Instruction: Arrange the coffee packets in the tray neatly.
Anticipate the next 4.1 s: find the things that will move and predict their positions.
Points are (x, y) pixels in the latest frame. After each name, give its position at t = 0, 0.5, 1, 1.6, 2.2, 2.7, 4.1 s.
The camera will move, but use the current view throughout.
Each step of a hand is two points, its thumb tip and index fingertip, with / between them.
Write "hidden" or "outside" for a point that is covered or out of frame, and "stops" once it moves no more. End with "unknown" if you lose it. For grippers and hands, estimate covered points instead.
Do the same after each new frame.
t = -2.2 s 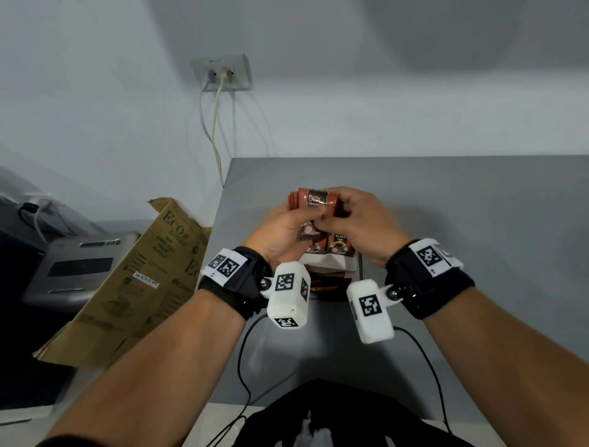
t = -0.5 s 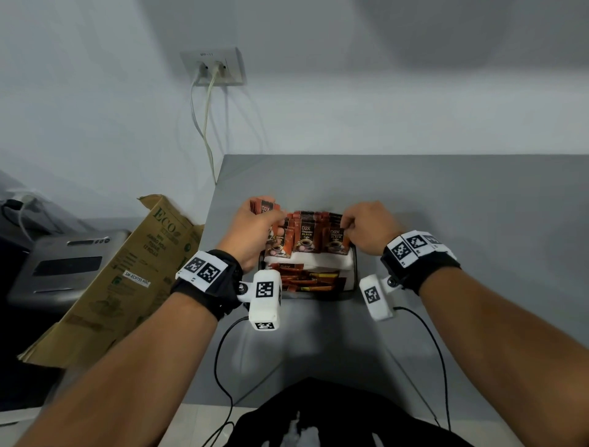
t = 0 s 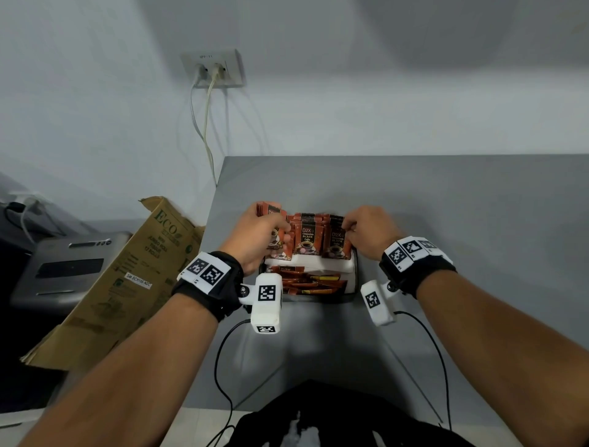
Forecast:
bunch of red coffee packets: (270, 215) (289, 214) (252, 220) (255, 220) (264, 217) (236, 223) (247, 221)
left hand: (285, 223)/(285, 210) (309, 229)/(297, 202) (271, 223)/(265, 212) (271, 227)/(270, 213) (284, 230)/(275, 205) (256, 223)/(248, 215) (268, 226)/(261, 214)
right hand: (352, 229)/(344, 229) (315, 210)/(310, 206) (321, 233)/(310, 233) (324, 229)/(314, 223) (284, 217)/(282, 216) (291, 235)/(286, 240) (331, 235)/(325, 238)

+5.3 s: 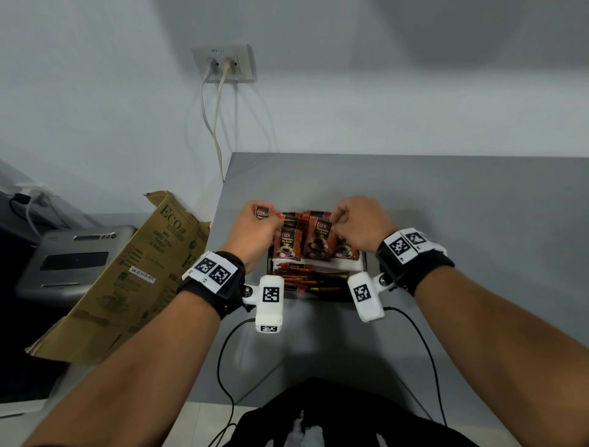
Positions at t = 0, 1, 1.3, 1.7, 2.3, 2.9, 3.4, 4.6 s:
red coffee packet: (319, 236) (339, 216) (349, 241) (347, 246) hidden hidden hidden hidden
left hand: (279, 222)/(276, 208) (308, 220)/(297, 204) (291, 229)/(286, 219) (287, 239)/(287, 228) (280, 263)/(286, 246) (279, 272)/(283, 244) (276, 275)/(281, 258) (316, 292)/(311, 260)
right hand: (336, 226)/(331, 225) (353, 210)/(349, 208) (362, 233)/(356, 232) (353, 237)/(351, 230) (303, 266)/(300, 258) (300, 261)/(300, 258) (296, 261)/(303, 261) (319, 228)/(320, 227)

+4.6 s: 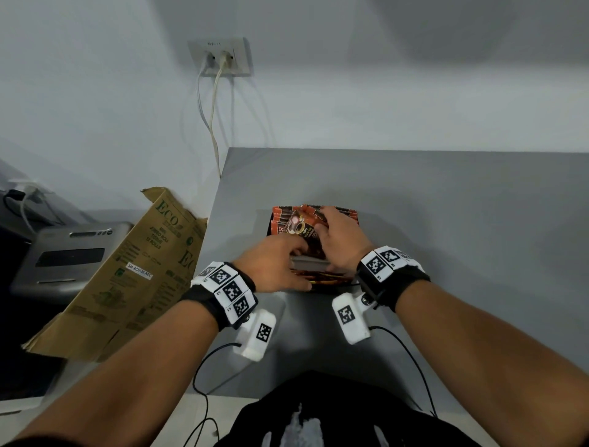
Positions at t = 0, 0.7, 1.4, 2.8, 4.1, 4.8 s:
bunch of red coffee packets: (306, 228) (319, 222) (297, 211) (306, 213) (314, 190) (317, 205)
left hand: (312, 284)/(308, 253) (299, 258)/(301, 246) (305, 209)/(324, 198) (314, 212)/(315, 189) (309, 209)/(301, 184) (316, 211)/(310, 185)
right hand: (316, 222)/(317, 220) (331, 214)/(333, 216) (307, 206)/(312, 185) (331, 198)/(312, 197) (325, 191)/(327, 177) (323, 206)/(316, 198)

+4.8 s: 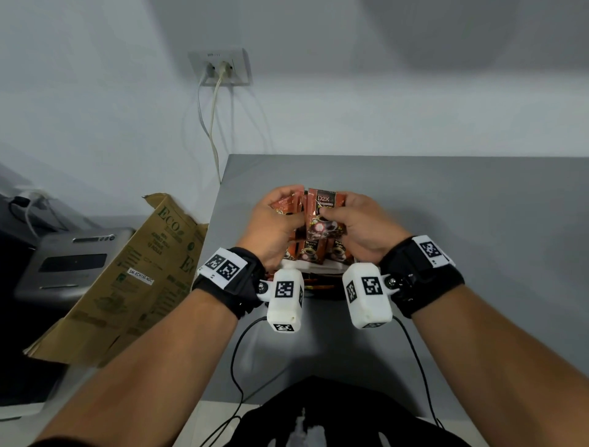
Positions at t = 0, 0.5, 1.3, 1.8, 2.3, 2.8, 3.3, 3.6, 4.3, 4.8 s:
bunch of red coffee packets: (314, 211) (311, 215) (332, 204) (318, 207) (298, 221) (301, 223) (291, 214) (267, 214) (267, 220) (295, 222)
left hand: (312, 217)/(306, 192) (299, 213)/(285, 184) (289, 212)/(291, 193) (301, 221)/(292, 207) (308, 212)/(316, 204) (309, 228)/(319, 217) (310, 229)/(293, 197) (287, 218)/(276, 202) (281, 233)/(277, 213) (313, 238)/(304, 212)
right hand: (319, 213)/(312, 204) (317, 214)/(312, 208) (334, 202)/(330, 191) (329, 211)/(324, 197) (297, 222)/(306, 177) (297, 253)/(287, 199) (318, 214)/(309, 206) (351, 215)/(341, 216) (351, 239)/(341, 233) (319, 214)/(312, 211)

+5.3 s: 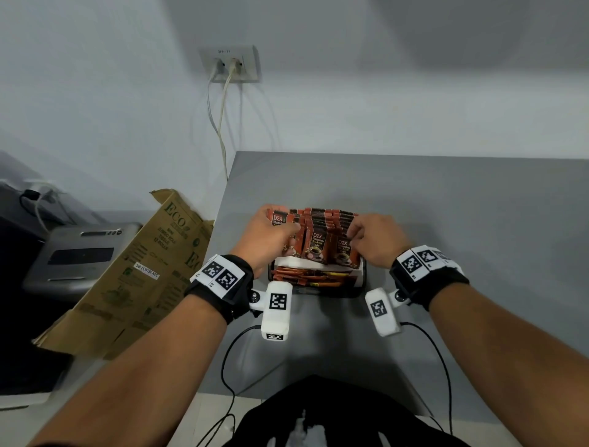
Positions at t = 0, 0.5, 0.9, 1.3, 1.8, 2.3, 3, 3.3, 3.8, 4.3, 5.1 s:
bunch of red coffee packets: (281, 219) (285, 220) (303, 219) (272, 218) (265, 221) (287, 224) (242, 218) (248, 222) (281, 223) hidden hidden
left hand: (297, 226)/(290, 213) (297, 234)/(301, 221) (320, 236)/(317, 216) (298, 220)/(286, 213) (278, 230)/(283, 221) (304, 239)/(295, 211) (253, 229)/(252, 217) (256, 233)/(257, 218) (286, 239)/(277, 217) (264, 236)/(265, 226) (297, 269)/(301, 268)
right hand: (356, 240)/(350, 239) (359, 239)/(351, 239) (320, 215)/(316, 206) (331, 216)/(324, 214) (335, 234)/(322, 236) (307, 219)/(304, 215) (303, 234)/(296, 235) (303, 235)/(297, 235) (294, 217)/(287, 215) (302, 242)/(292, 237) (332, 269)/(324, 263)

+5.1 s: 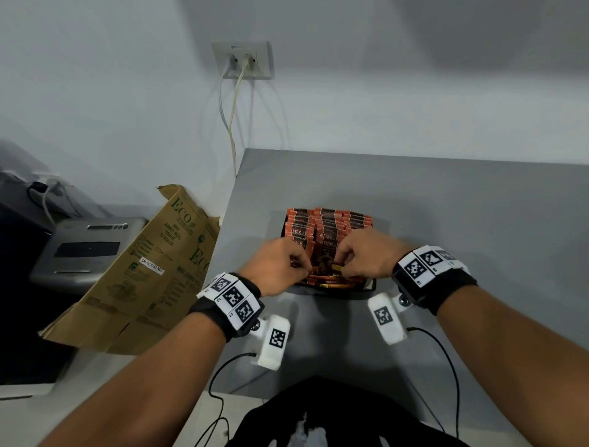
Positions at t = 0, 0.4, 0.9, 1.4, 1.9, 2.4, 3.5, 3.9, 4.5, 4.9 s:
bunch of red coffee packets: (322, 274) (320, 270) (318, 271) (332, 266) (336, 222) (324, 212) (326, 215) (339, 218) (345, 214) (353, 209)
left hand: (306, 269)/(311, 269) (305, 273)/(311, 266) (300, 268)/(310, 263) (303, 278)/(308, 274) (329, 231)/(310, 213) (330, 217)/(348, 208) (343, 215)/(337, 188) (350, 232)/(352, 204) (342, 220)/(342, 195) (336, 215)/(332, 192)
right hand: (342, 271)/(334, 264) (340, 275)/(336, 267) (333, 274)/(324, 265) (352, 265)/(341, 260) (348, 223)/(345, 218) (322, 240)/(331, 169) (344, 237)/(346, 212) (345, 190)/(353, 182) (354, 208)/(346, 205) (374, 193)/(365, 189)

